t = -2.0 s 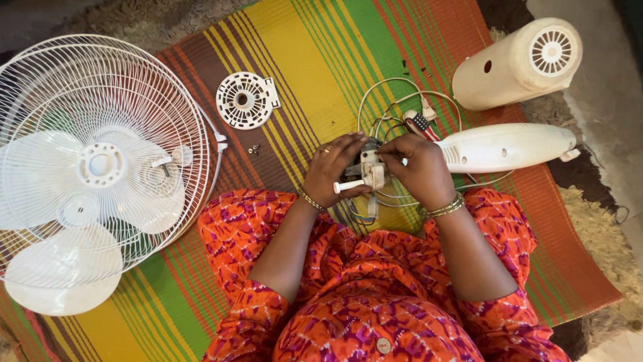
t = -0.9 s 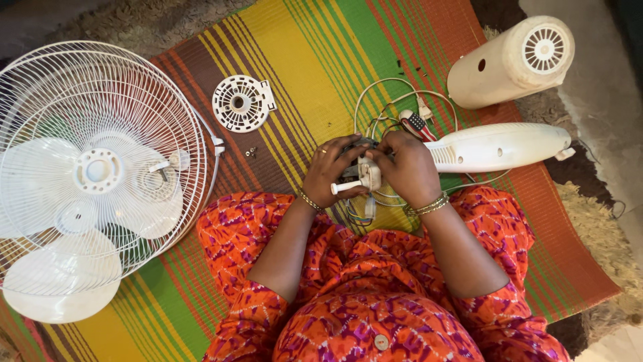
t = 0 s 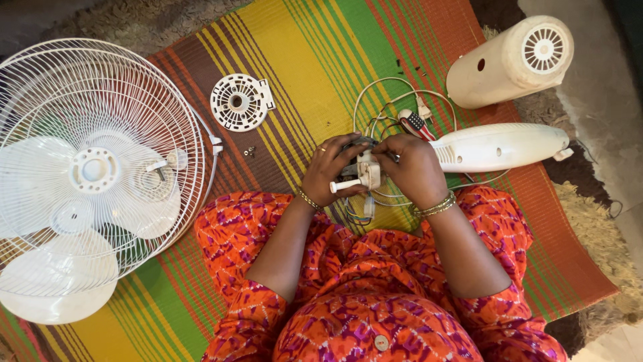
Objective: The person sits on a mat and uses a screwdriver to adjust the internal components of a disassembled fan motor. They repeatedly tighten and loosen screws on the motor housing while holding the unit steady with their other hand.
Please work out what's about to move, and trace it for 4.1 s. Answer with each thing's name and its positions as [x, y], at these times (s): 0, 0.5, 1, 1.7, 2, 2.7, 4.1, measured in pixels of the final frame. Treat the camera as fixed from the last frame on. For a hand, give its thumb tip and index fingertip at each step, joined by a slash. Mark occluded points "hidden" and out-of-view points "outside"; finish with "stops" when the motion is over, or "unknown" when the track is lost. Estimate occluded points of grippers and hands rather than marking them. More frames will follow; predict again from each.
screwdriver with stars-and-stripes handle: [417, 124] [417, 124] [417, 124] [417, 124] [417, 124] [417, 124] [517, 167]
left hand: [369, 193]/[365, 146] [368, 192]/[365, 147] [367, 191]/[364, 145] [365, 191]/[362, 143] [366, 190]/[363, 144] [366, 188]/[363, 143] [359, 179]/[361, 141]
right hand: [377, 157]/[379, 151] [369, 154]/[384, 154] [374, 159]/[386, 153] [368, 156]/[379, 152] [371, 146]/[379, 149] [374, 137]/[380, 135] [537, 191]/[610, 168]

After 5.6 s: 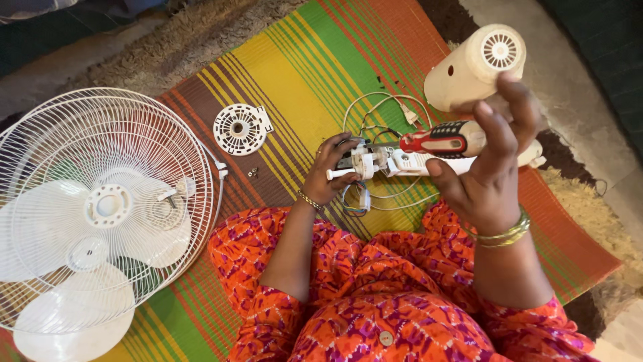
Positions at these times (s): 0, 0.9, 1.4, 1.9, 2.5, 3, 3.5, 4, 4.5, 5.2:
screwdriver with stars-and-stripes handle: [430, 141] [438, 141] [430, 146] [428, 143] [424, 127] [436, 158] [437, 175] [428, 160] [427, 152] [394, 153]
left hand: [361, 177]/[357, 142] [360, 177]/[355, 143] [359, 181]/[342, 133] [358, 180]/[330, 140] [355, 167]/[331, 142] [353, 169]/[331, 142] [353, 170]/[331, 141] [353, 170]/[333, 143] [356, 174]/[340, 137] [372, 188]/[361, 146]
right hand: [422, 154]/[464, 119] [424, 166]/[472, 114] [430, 171]/[468, 123] [426, 153]/[457, 127] [418, 125]/[459, 81] [424, 151]/[439, 106] [421, 159]/[442, 128] [415, 159]/[443, 123] [425, 153]/[467, 133] [419, 179]/[428, 128]

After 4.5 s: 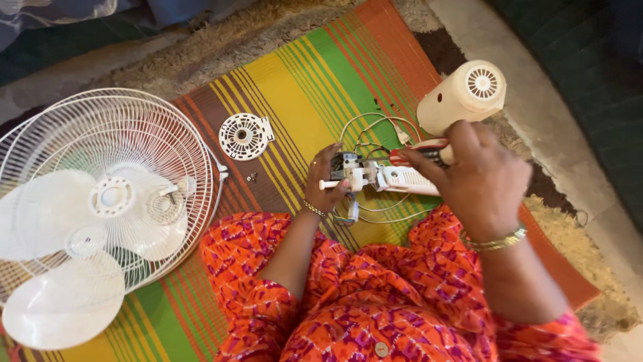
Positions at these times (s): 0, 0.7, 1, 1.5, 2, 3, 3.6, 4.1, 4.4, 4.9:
screwdriver with stars-and-stripes handle: [414, 155] [391, 153] [403, 141] [414, 145] [403, 133] [395, 123] [400, 128] [404, 133] [405, 136] [404, 119]
left hand: [350, 181]/[338, 146] [364, 195]/[356, 156] stops
right hand: [413, 159]/[451, 144] [405, 175]/[416, 131] [421, 152]/[443, 131] [440, 161]/[461, 121] [415, 143]/[428, 115] [420, 138]/[431, 101] [414, 141]/[436, 96] [400, 151]/[444, 104] [405, 144]/[445, 102] [417, 137]/[463, 73]

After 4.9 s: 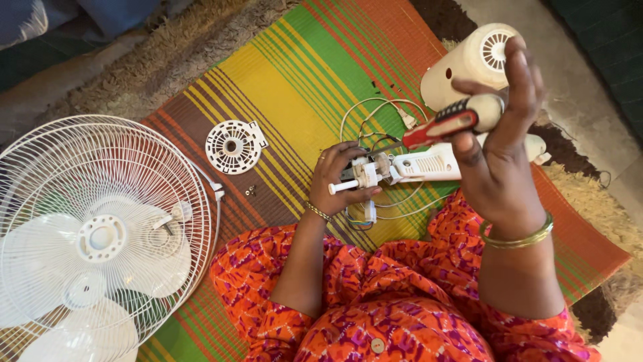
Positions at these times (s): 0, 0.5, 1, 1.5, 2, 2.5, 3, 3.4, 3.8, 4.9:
screwdriver with stars-and-stripes handle: [434, 129] [425, 127] [425, 137] [431, 136] [436, 131] [436, 131] [446, 129] [440, 128] [431, 136] [430, 141]
right hand: [452, 149]/[508, 65] [429, 141]/[481, 62] [442, 157]/[473, 76] [436, 142]/[478, 98] [428, 139]/[476, 86] [456, 130]/[495, 68] [462, 134]/[492, 65] [454, 130]/[479, 78] [448, 117]/[483, 72] [452, 159]/[450, 114]

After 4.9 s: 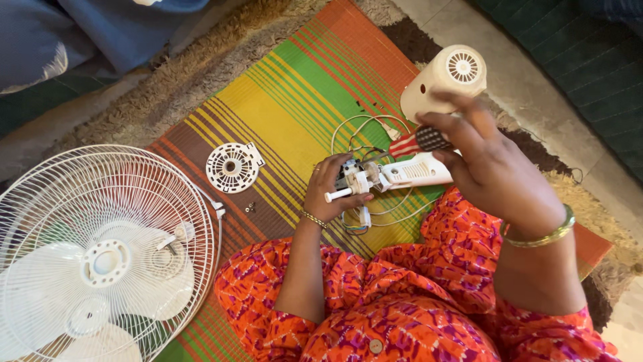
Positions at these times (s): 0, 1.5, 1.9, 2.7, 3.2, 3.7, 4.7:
screwdriver with stars-and-stripes handle: [410, 144] [449, 132] [423, 153] [431, 143] [446, 133] [443, 140] [409, 127]
right hand: [432, 159]/[424, 117] [468, 126]/[499, 118] [437, 149]/[466, 141] [446, 128]/[476, 123] [481, 102]/[492, 110] [474, 111]/[477, 121] [418, 122]/[436, 88]

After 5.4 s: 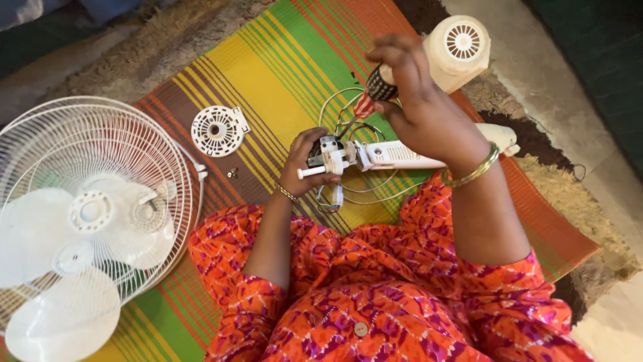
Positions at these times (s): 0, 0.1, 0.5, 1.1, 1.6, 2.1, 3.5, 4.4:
screwdriver with stars-and-stripes handle: [366, 104] [366, 112] [355, 143] [365, 132] [360, 126] [355, 119] [360, 164] [383, 160]
fan motor with white stand column: [334, 157] [334, 159] [332, 159] [334, 151] [331, 132] [333, 127] [327, 151] [334, 205]
left hand: [341, 182]/[326, 131] [342, 183]/[325, 133] [340, 181]/[323, 136] [332, 167]/[314, 126] [319, 148]/[304, 123] [314, 140]/[305, 116] [320, 164]/[301, 139] [331, 183]/[329, 189]
right hand: [367, 100]/[383, 56] [363, 113]/[377, 73] [363, 141]/[353, 109] [374, 122]/[373, 92] [372, 125]/[380, 96] [365, 118]/[378, 82] [351, 173]/[364, 146] [380, 148]/[405, 126]

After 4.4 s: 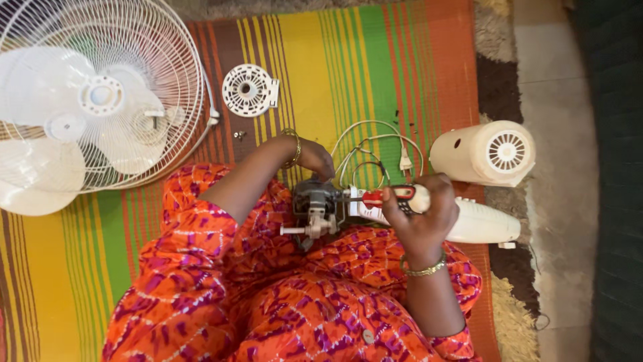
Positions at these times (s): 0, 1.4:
screwdriver with stars-and-stripes handle: [382, 197] [381, 238]
fan motor with white stand column: [318, 206] [333, 196]
left hand: [327, 185]/[323, 189] [343, 181]/[342, 170]
right hand: [386, 185]/[419, 180] [376, 258]/[402, 260]

